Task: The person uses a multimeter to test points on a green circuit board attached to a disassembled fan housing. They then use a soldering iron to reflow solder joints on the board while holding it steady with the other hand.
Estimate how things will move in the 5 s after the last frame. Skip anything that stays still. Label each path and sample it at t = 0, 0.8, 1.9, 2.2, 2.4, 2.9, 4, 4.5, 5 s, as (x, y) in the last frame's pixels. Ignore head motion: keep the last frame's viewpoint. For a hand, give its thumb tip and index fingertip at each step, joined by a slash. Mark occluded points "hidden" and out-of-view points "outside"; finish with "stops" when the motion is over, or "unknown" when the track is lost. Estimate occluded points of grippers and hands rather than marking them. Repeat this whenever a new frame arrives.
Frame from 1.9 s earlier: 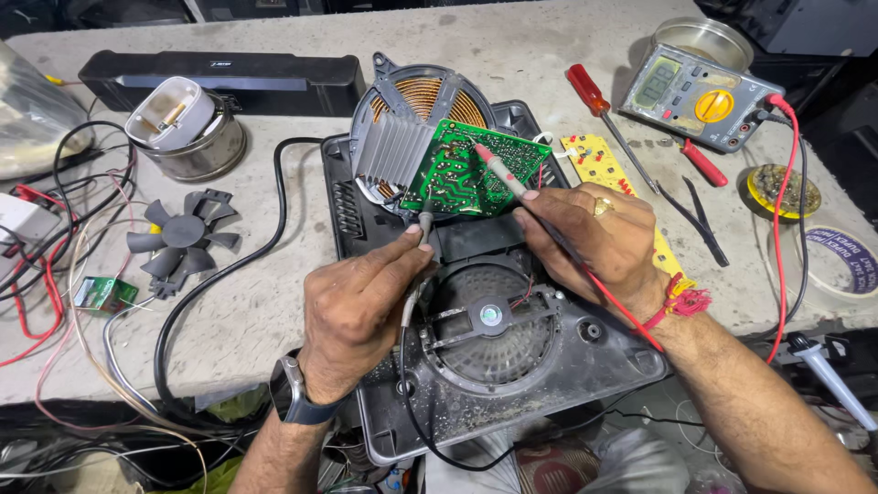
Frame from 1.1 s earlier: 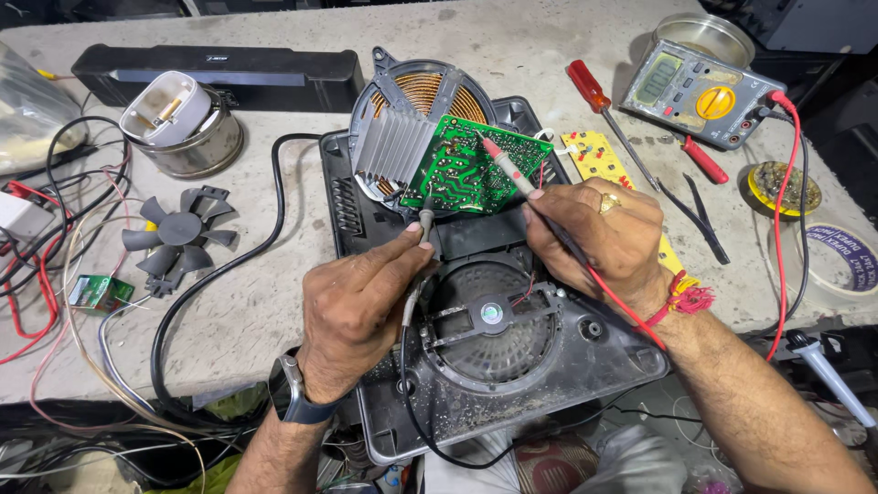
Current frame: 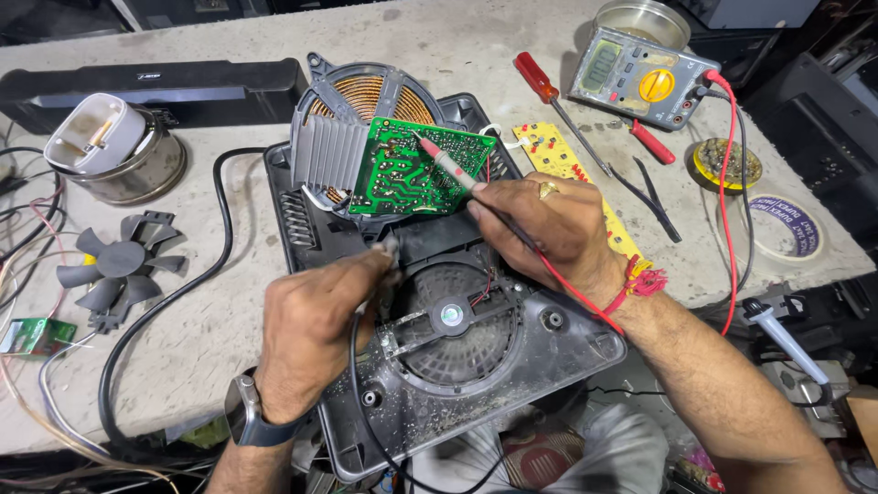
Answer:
red multimeter probe: (464, 178) (478, 173) (461, 181) (458, 178) (468, 178) (453, 178) (537, 142) (707, 417) (589, 432)
grey multimeter probe with black lead: (381, 268) (359, 267) (348, 259) (342, 259) (339, 263) (339, 260) (347, 266) hidden hidden
left hand: (360, 308)/(382, 259) (360, 276)/(357, 257) (368, 246)/(354, 232) (364, 250)/(350, 236) (363, 252)/(352, 238) (364, 251)/(351, 240) (357, 249)/(353, 234) (384, 245)/(376, 234) (377, 252)/(370, 238)
right hand: (476, 207)/(482, 192) (473, 206)/(483, 196) (474, 213)/(483, 198) (474, 214)/(478, 197) (478, 218)/(472, 199) (477, 221)/(464, 201) (543, 192)/(565, 162) (723, 433)/(732, 410) (812, 368)/(786, 345)

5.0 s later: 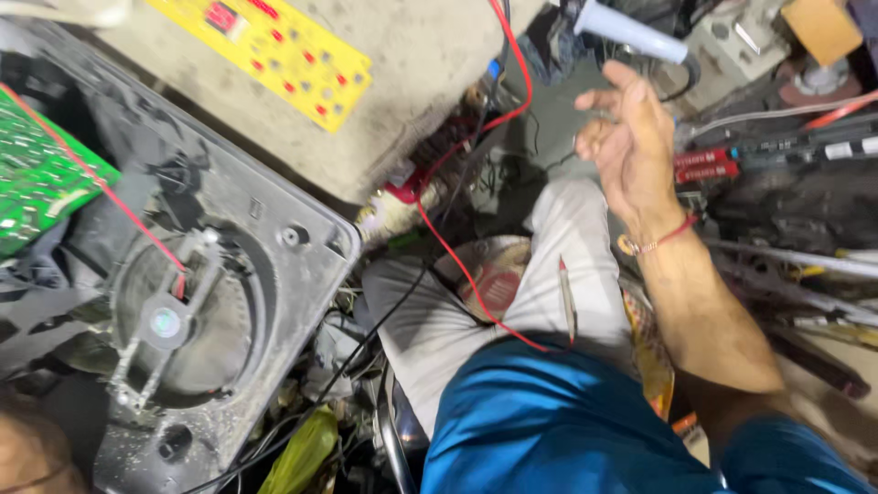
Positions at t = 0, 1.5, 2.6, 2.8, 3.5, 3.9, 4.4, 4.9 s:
soldering iron with pale blue handle: (620, 30) outside outside (340, 50) (183, 97) (165, 102) (151, 102) (138, 123)
left hand: (33, 370)/(18, 357) (7, 386)/outside outside outside outside outside outside outside
right hand: (631, 93)/(605, 79) outside outside (343, 109)/(350, 72) (152, 149)/(156, 107) (139, 155)/(134, 104) (125, 149)/(134, 92) (122, 173)/(138, 125)

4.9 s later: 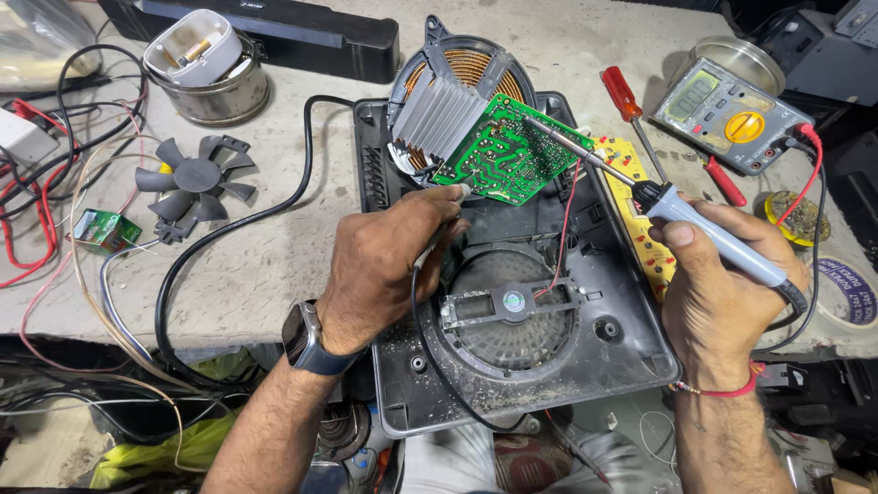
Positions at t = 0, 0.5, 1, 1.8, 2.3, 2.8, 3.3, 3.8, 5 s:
red multimeter probe: (579, 453) (579, 453) (579, 453) (579, 453) (583, 473) (586, 385) (592, 196) (592, 197) (596, 182)
grey multimeter probe with black lead: (439, 231) (437, 230) (361, 227) (401, 242) (434, 254) (432, 252) (433, 241) stops
soldering iron with pale blue handle: (657, 200) (692, 211) outside hidden hidden hidden (796, 388) stops
left hand: (457, 228)/(449, 212) (455, 231)/(445, 214) (393, 239)/(390, 229) unknown
right hand: (679, 226)/(698, 216) (730, 241)/(747, 231) outside unknown

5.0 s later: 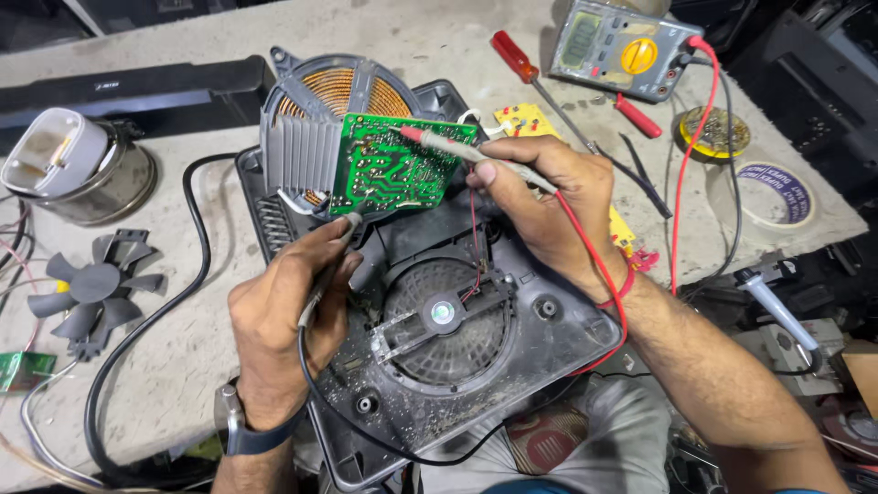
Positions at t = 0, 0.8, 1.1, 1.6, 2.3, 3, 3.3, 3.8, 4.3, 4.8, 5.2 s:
red multimeter probe: (473, 155) (451, 155) (470, 147) (457, 149) (458, 149) (442, 155) (422, 169) (416, 172) (424, 168) (418, 175) (413, 178)

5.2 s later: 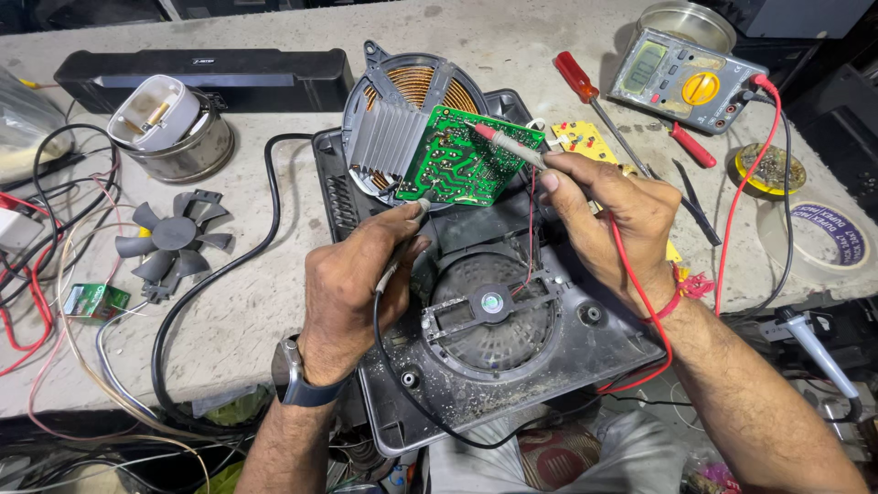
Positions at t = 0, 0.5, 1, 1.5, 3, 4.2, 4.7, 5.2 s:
red multimeter probe: (535, 161) (525, 161) (532, 159) (540, 163) (539, 171) (526, 168) (532, 167) (553, 174)
right hand: (549, 180)/(553, 158) (548, 178)/(555, 156) (548, 178)/(555, 156) (552, 183)/(560, 163) (549, 191)/(557, 170) (547, 185)/(549, 158) (544, 192)/(548, 163) (565, 212)/(583, 178)

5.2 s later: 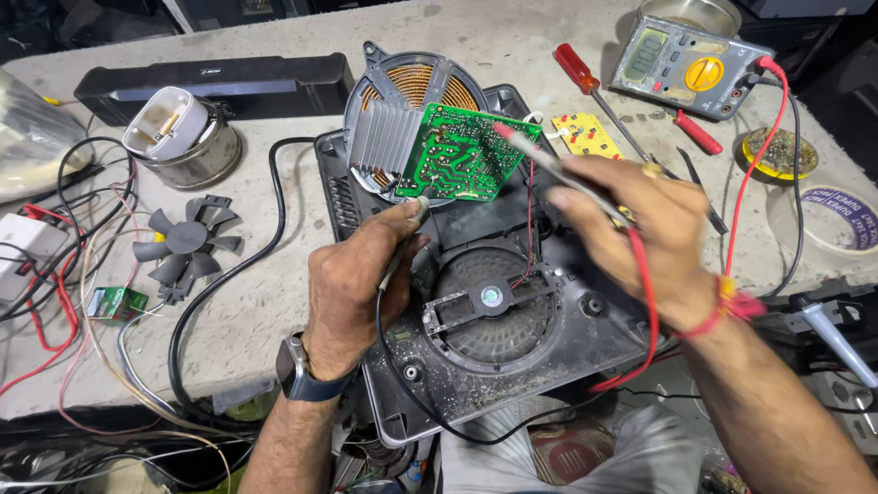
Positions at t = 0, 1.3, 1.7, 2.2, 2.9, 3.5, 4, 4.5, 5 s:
red multimeter probe: (556, 166) (601, 433) (601, 433) (601, 433) (601, 433) hidden hidden hidden hidden
grey multimeter probe with black lead: (399, 247) (399, 238) (398, 237) (398, 242) (405, 241) (393, 249) (380, 241) stops
black tweezers: hidden (706, 190) (736, 174) (700, 163) (737, 155) (739, 154) (716, 102) (534, 62) (519, 73)
left hand: (417, 239)/(409, 219) (411, 239)/(403, 229) (412, 236)/(403, 222) (409, 242)/(402, 227) (419, 229)/(412, 215) (402, 248)/(405, 221) (401, 236)/(382, 227) (390, 236)/(372, 223) (398, 234)/(375, 222)
right hand: (560, 204)/(576, 168) (710, 214)/(751, 205) (784, 179)/(804, 183) (684, 179)/(702, 164) (724, 170)/(731, 150) (708, 174)/(726, 159) (654, 130)/(690, 84) (486, 105)/(497, 71) (479, 111)/(488, 74)

